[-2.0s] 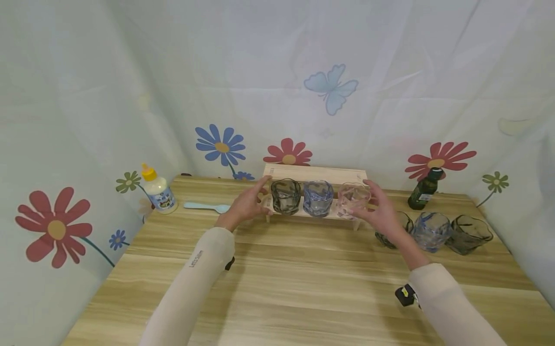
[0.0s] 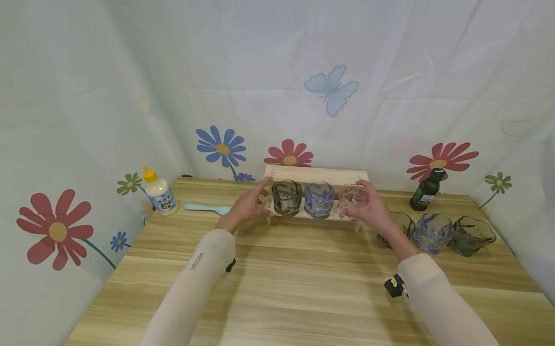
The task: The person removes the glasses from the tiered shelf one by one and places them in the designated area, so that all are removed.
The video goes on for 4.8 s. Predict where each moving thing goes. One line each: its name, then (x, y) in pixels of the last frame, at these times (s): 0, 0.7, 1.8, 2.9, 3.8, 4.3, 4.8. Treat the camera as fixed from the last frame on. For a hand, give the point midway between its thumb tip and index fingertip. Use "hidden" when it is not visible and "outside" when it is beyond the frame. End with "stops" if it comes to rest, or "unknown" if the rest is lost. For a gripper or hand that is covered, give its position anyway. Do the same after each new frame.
pink textured glass: (352, 201) (358, 203) (382, 222) (401, 250) (401, 260) stops
right hand: (343, 195) (347, 196) (369, 215) (388, 244) (389, 256) stops

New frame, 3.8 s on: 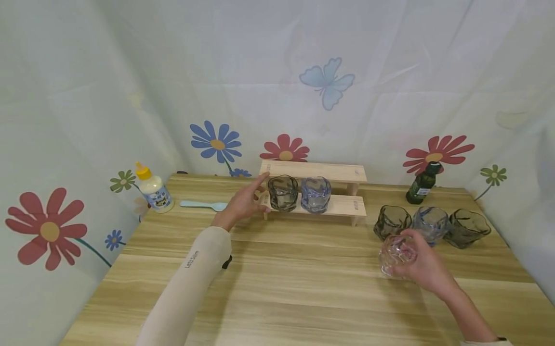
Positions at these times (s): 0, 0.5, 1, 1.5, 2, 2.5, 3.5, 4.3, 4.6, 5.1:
right hand: (386, 250) (387, 251) (385, 251) (386, 249) (391, 243) (375, 216) (321, 193) (306, 189) (303, 190) (302, 190)

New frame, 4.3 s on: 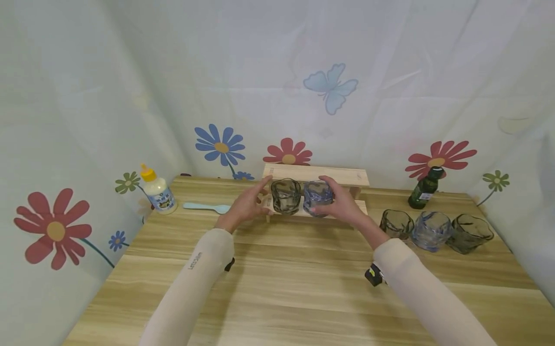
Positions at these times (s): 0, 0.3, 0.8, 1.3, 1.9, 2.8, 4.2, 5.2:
blue textured glass: (317, 198) (317, 198) (316, 198) (316, 198) (319, 198) (341, 201) (417, 219) (455, 246)
right hand: (309, 192) (306, 193) (305, 193) (305, 195) (308, 195) (329, 198) (398, 215) (437, 240)

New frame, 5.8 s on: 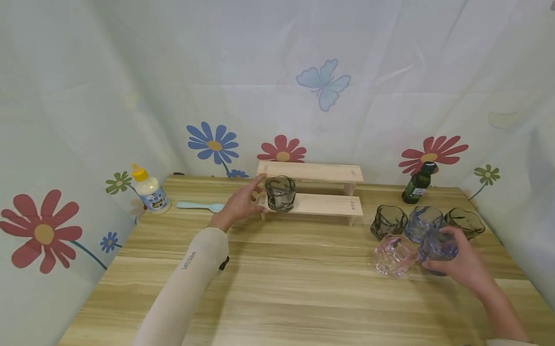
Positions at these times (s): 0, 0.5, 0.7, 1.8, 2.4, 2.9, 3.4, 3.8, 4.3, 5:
right hand: (424, 243) (422, 245) (421, 245) (423, 243) (404, 215) (354, 199) (322, 195) (306, 193) (289, 193) (277, 190)

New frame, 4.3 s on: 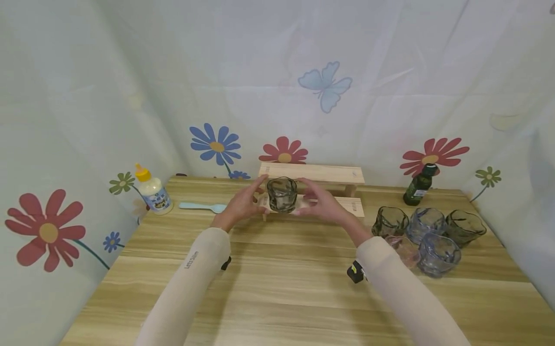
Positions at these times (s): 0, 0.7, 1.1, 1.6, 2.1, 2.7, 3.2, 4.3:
dark green textured glass: (282, 194) (282, 194) (281, 195) (281, 194) (281, 195) (296, 192) (319, 193) (386, 203)
right hand: (291, 194) (278, 191) (274, 190) (273, 191) (273, 192) (287, 189) (307, 190) (376, 197)

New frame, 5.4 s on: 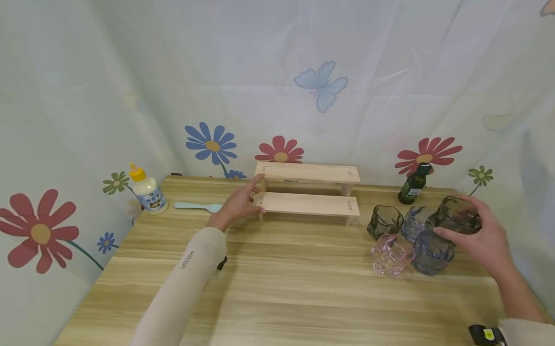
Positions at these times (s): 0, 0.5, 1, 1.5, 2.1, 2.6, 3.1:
dark green textured glass: (454, 219) (479, 232) (488, 247) (478, 256) stops
right hand: (439, 209) (465, 222) (477, 236) (468, 244) (460, 243) (459, 242) unknown

